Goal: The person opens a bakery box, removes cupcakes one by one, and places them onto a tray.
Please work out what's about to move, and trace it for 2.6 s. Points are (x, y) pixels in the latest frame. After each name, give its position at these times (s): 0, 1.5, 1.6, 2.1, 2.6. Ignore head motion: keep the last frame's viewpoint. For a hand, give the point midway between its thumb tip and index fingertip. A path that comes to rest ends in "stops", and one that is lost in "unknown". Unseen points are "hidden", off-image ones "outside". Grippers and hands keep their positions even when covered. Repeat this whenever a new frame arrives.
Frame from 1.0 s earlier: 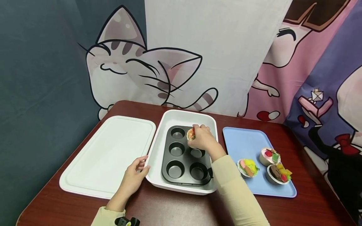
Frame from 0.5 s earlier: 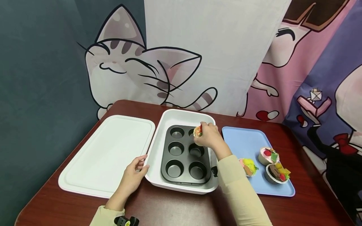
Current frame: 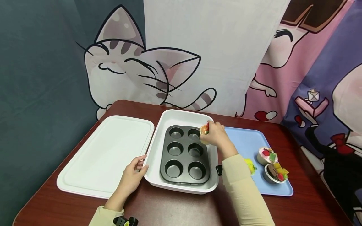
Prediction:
cupcake with orange and red topping: (205, 131) (226, 136) (228, 136) (234, 140) hidden
right hand: (205, 130) (228, 133) (229, 133) (235, 138) unknown

